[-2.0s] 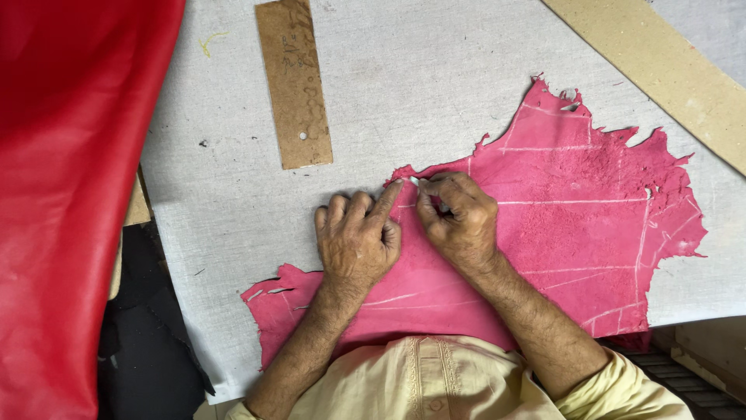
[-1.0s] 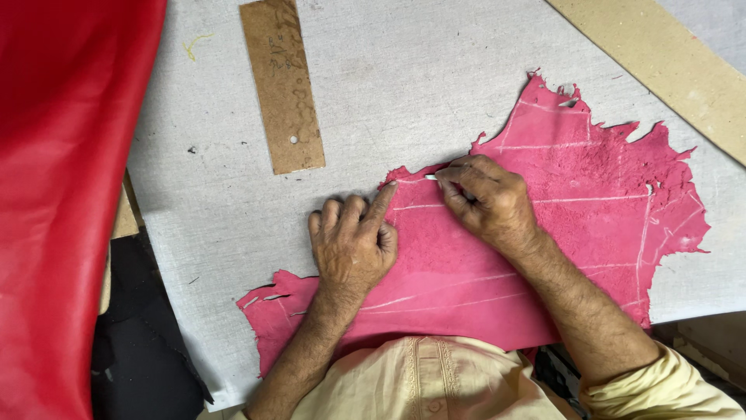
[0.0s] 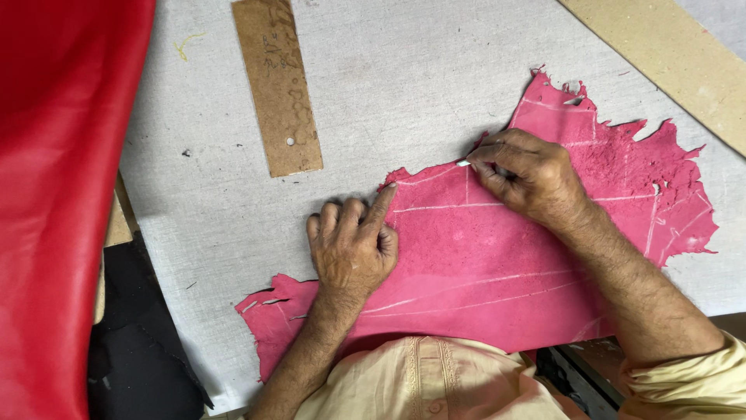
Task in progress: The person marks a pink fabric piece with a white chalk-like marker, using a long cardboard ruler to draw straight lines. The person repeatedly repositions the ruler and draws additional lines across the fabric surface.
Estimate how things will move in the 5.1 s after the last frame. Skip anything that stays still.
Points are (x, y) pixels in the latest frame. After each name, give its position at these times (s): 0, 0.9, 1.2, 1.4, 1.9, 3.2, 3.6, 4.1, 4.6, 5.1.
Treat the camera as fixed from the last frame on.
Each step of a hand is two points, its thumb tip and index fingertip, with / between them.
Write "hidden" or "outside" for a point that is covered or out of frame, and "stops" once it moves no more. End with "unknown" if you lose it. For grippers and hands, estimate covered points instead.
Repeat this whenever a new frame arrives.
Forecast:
small white chalk marker: (464, 163) (450, 178) (409, 186) (403, 182) (397, 187) (439, 203) (442, 181) (450, 180) (434, 180) (435, 180)
left hand: (378, 224)/(390, 186) (381, 220)/(381, 184) (387, 181)/(392, 161) (390, 176)/(395, 160) (386, 173)/(390, 160) (384, 172)/(387, 160) (411, 178)/(399, 161) (413, 174)/(409, 168) (415, 177)/(415, 171) (416, 179)/(418, 170)
right hand: (473, 169)/(475, 158) (460, 181)/(461, 173) (418, 190)/(418, 187) (412, 189)/(413, 186) (406, 193)/(408, 194) (445, 207)/(444, 204) (446, 188)/(450, 177) (452, 186)/(457, 179) (436, 188)/(443, 184) (440, 189)/(445, 187)

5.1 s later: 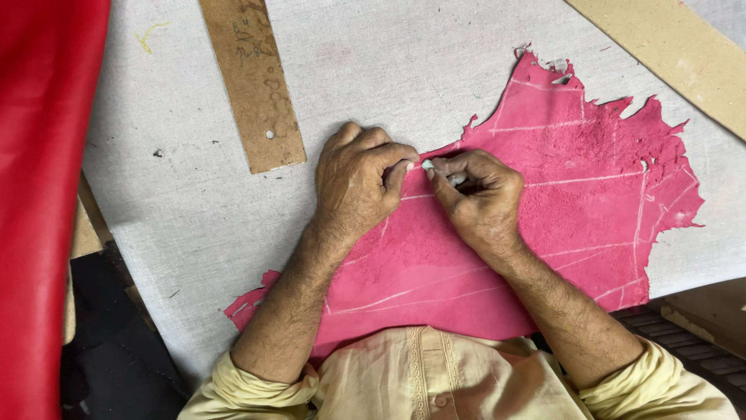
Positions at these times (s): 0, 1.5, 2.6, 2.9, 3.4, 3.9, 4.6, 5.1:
small white chalk marker: (428, 166) (434, 193) (428, 167) (432, 192) (427, 192) (427, 198) (427, 183) (426, 188)
right hand: (433, 174)/(439, 171) (441, 201)/(447, 200) (433, 181)/(439, 181) (440, 200)/(445, 204) (431, 202)/(439, 201) (431, 204)/(438, 204) (434, 194)/(441, 193) (429, 195)/(435, 195)

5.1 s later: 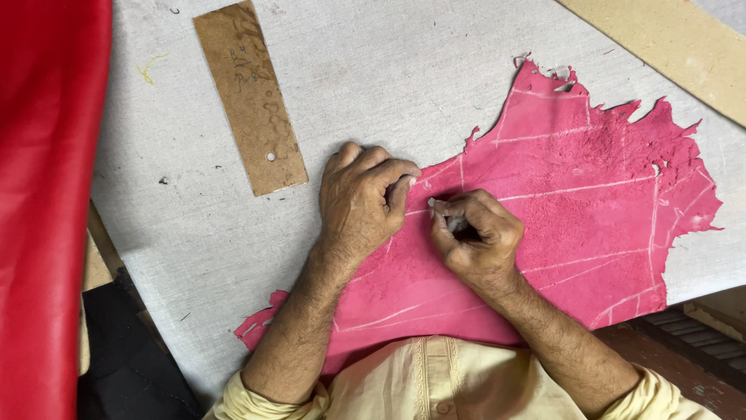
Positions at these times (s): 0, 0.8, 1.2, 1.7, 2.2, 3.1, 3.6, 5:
small white chalk marker: (432, 203) (451, 202) (452, 204) (461, 208) (465, 211) (578, 211) (586, 203) (586, 196)
left hand: (412, 178)/(412, 171) (408, 182)/(413, 173) (419, 182)/(422, 175) (417, 185)/(425, 173) (418, 150)/(417, 148) (422, 178)/(429, 172) (423, 179)/(432, 173) (428, 183)/(433, 178)
right hand: (436, 210)/(442, 210) (456, 208)/(466, 215) (458, 212)/(467, 215) (465, 221)/(474, 219) (461, 220)/(470, 222) (581, 219)/(591, 224) (593, 207)/(600, 212) (589, 203)/(596, 192)

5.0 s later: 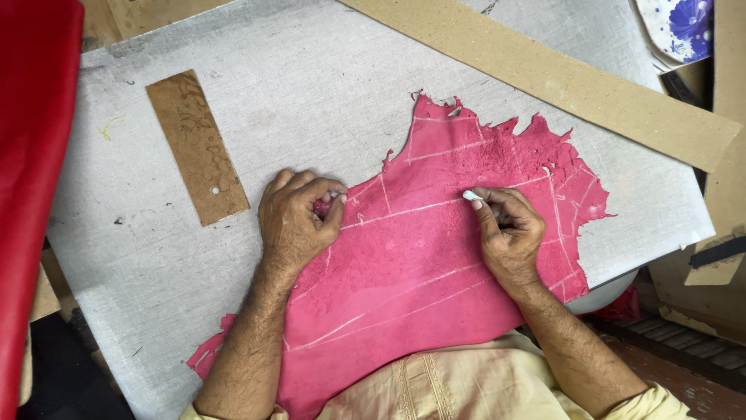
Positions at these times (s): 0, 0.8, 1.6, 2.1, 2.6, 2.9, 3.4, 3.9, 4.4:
small white chalk marker: (471, 196) hidden hidden hidden hidden hidden hidden (382, 150) (376, 151)
long tan cardboard ruler: (542, 72) (540, 58) (581, 72) (586, 183) (583, 120) (566, 121) (553, 127) (542, 115) (532, 115)
left hand: (338, 199)/(340, 193) (352, 197)/(341, 192) (338, 243)/(311, 241) (301, 268)/(274, 270) (391, 223)/(365, 188) (388, 213)/(369, 188) (388, 213)/(369, 187) (387, 209)/(373, 186) (386, 206)/(371, 187)
right hand: (475, 202)/(477, 192) (565, 113)/(594, 59) (614, 97)/(633, 80) (656, 171)/(666, 161) (615, 117)/(646, 105) (604, 120)/(635, 102) (605, 84)/(602, 83) (390, 153)/(385, 143) (383, 153)/(386, 145)

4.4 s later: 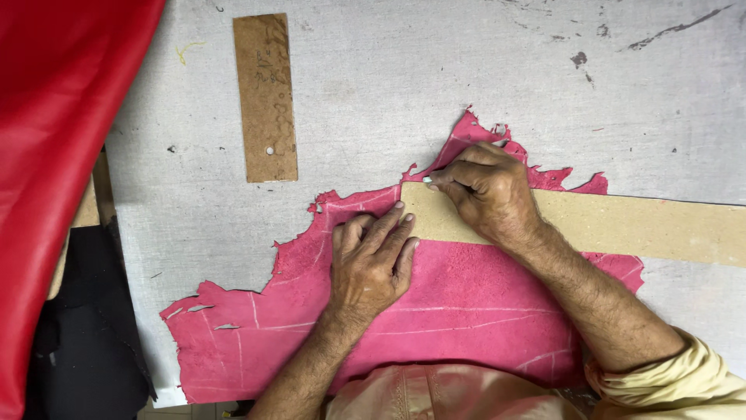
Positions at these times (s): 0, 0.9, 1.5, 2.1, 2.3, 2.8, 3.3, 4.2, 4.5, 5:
small white chalk marker: (428, 180) (398, 179) (573, 213) (642, 250) (648, 273) (574, 243) (585, 236) (528, 187) (573, 190) (568, 209)
long tan cardboard ruler: (618, 225) (615, 224) (646, 227) (672, 242) (672, 204) (606, 113) (556, 87) stops
left hand: (416, 242)/(408, 217) (415, 243)/(408, 217) (429, 252)/(423, 198) (453, 232)/(451, 204) (441, 188)/(437, 181) (426, 150)/(421, 142) (524, 237)/(519, 205) (541, 261)/(542, 219) (545, 261)/(553, 213) (534, 234)/(561, 178)
right hand: (434, 184)/(440, 178) (409, 184)/(410, 178) (578, 217)/(586, 215) (644, 252)/(656, 261) (643, 274)/(658, 279) (573, 247)/(586, 246) (582, 241)/(591, 239) (546, 196)/(542, 183) (592, 199)/(586, 185) (567, 218)/(580, 214)

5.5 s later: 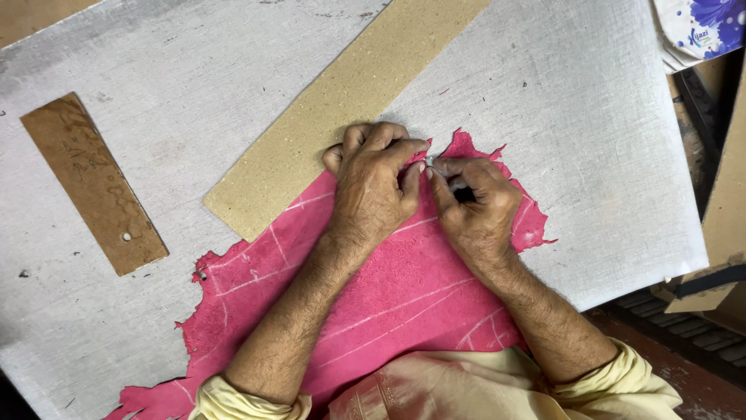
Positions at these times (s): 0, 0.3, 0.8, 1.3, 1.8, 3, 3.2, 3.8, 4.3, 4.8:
small white chalk marker: (429, 162) (439, 188) (442, 193) (457, 218) (464, 207) (265, 221) (275, 246) (323, 323) (457, 331) (457, 330)
left hand: (419, 172)/(422, 147) (419, 171)/(422, 148) (436, 172)/(424, 144) (429, 176)/(419, 150) (252, 205)/(208, 160) (264, 232)/(226, 194) (264, 232)/(225, 195) (260, 234)/(230, 202) unknown
right hand: (436, 174)/(441, 165) (445, 197)/(450, 197) (448, 204)/(452, 202) (463, 229)/(467, 229) (467, 212)/(475, 216) (273, 229)/(276, 227) (284, 249)/(284, 252) (336, 326)/(326, 320) (459, 329)/(449, 323) (459, 327)/(452, 324)

